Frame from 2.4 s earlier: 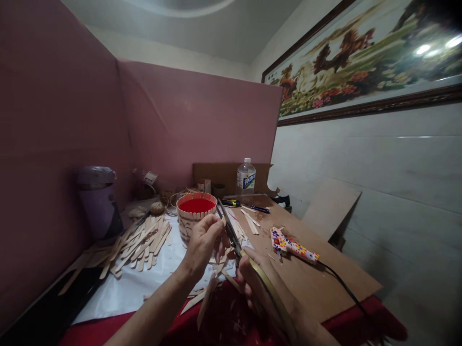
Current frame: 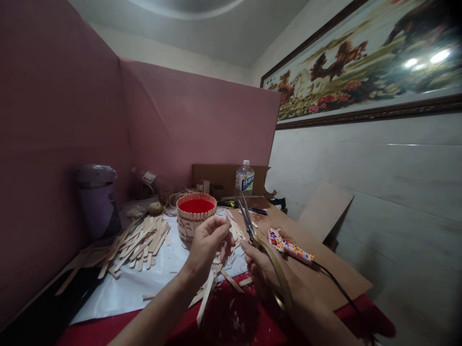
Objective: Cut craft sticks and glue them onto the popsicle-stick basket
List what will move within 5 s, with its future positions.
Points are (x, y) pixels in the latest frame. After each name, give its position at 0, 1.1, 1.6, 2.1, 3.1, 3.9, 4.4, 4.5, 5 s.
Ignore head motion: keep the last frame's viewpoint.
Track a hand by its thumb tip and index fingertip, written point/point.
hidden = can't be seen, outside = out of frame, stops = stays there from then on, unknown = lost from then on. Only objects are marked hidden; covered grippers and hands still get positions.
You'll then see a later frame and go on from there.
gold-handled scissors: (257, 240) hidden hidden hidden hidden (226, 272) stops
popsicle-stick basket with red interior: (196, 215) (196, 215) (196, 215) (196, 215) (196, 215) (196, 215) (195, 217) (195, 217) (212, 223)
small cut craft stick piece: (228, 223) (229, 224) (230, 227) (226, 225) (220, 217) hidden hidden hidden (227, 209)
left hand: (232, 224)/(229, 231) (231, 222)/(228, 235) (231, 226)/(230, 237) (227, 221)/(225, 230) (225, 220)/(222, 227) (203, 211)/(204, 209) (169, 200)/(177, 207) (170, 200)/(180, 207) (188, 201)/(193, 211)

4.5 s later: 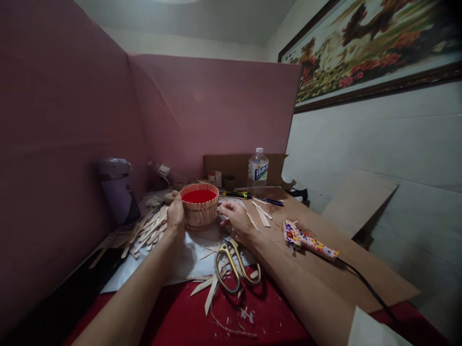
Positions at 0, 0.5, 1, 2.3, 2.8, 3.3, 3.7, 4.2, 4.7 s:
popsicle-stick basket with red interior: (200, 206) (215, 211) (215, 212) (215, 212) (219, 209) (218, 209) (217, 206) (217, 205) (218, 209)
left hand: (179, 190)/(190, 197) (195, 190)/(202, 200) (192, 191)/(192, 199) (204, 204)/(204, 188) (225, 214)/(220, 190) (221, 217)/(219, 192) (219, 214)/(214, 193) (219, 214)/(215, 194) (211, 206)/(210, 193)
right hand: (220, 206)/(221, 210) (236, 200)/(236, 204) (237, 200)/(236, 199) (233, 215)/(230, 216) (233, 215)/(229, 215) (231, 214)/(228, 215) (232, 211)/(228, 213) (230, 215)/(226, 213) (230, 210)/(231, 215)

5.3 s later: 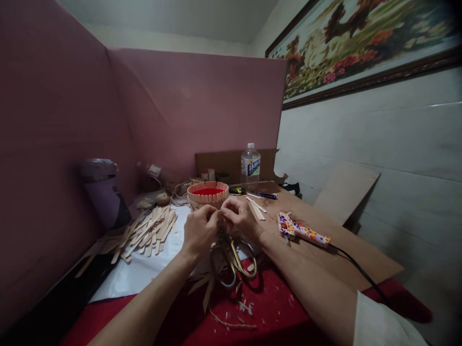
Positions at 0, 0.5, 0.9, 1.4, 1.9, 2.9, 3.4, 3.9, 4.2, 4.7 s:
gold-handled scissors: (231, 258) (231, 258) (231, 258) (231, 258) (231, 258) (226, 264) (233, 262) (250, 229) (224, 220) (223, 228)
small cut craft stick piece: (219, 210) (220, 212) (221, 212) (220, 209) (219, 208) hidden hidden (197, 193) (196, 192) (199, 196)
left hand: (219, 211)/(221, 217) (221, 214)/(224, 216) (222, 215)/(225, 215) (222, 211)/(219, 211) (221, 208)/(219, 207) (218, 205)/(216, 208) (218, 209)/(217, 213) (199, 193)/(197, 197) (196, 191)/(196, 196) (199, 195)/(198, 202)
right hand: (221, 209)/(225, 214) (222, 206)/(225, 213) (223, 207)/(225, 214) (222, 207)/(224, 214) (221, 208)/(222, 215) (228, 253)/(229, 245) (243, 273)/(240, 254) (243, 233)/(241, 230) (220, 207)/(213, 226) (222, 220)/(214, 231)

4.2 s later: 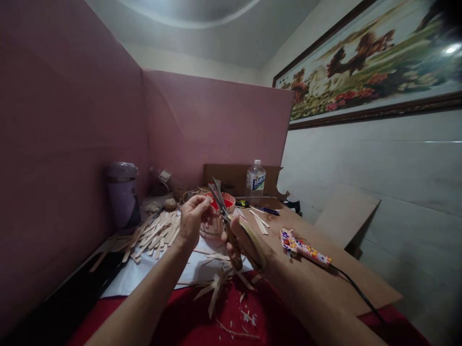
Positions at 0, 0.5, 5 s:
small cut craft stick piece: (212, 200) (214, 204) (222, 209)
left hand: (212, 199)/(210, 204) (214, 203)/(212, 209) (223, 209)/(221, 220)
right hand: (234, 216)/(224, 233) (239, 227)/(226, 238) unknown

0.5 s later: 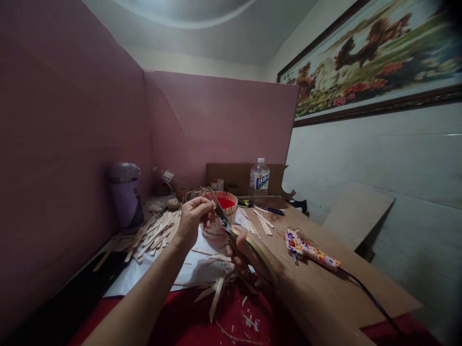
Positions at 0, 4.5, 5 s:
small cut craft stick piece: (214, 204) (222, 210) (222, 209)
left hand: (214, 203)/(212, 209) (224, 209)/(222, 220) (223, 209)/(221, 220)

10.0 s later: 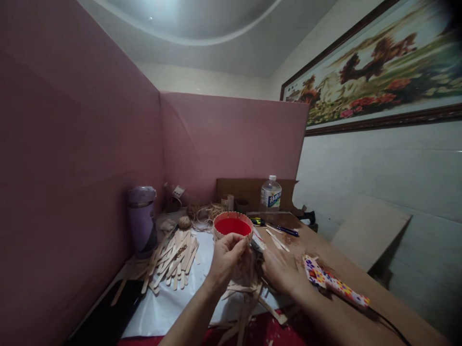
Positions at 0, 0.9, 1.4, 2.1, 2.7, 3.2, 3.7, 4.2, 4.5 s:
small cut craft stick piece: (247, 238) (256, 246) stops
left hand: (250, 239)/(249, 247) (259, 247)/(256, 258) (256, 255)/(256, 258) (253, 250)/(255, 258) (257, 247)/(257, 257) (257, 247)/(255, 257) (254, 244)/(257, 253) (253, 244)/(255, 255) (256, 246)/(256, 257)

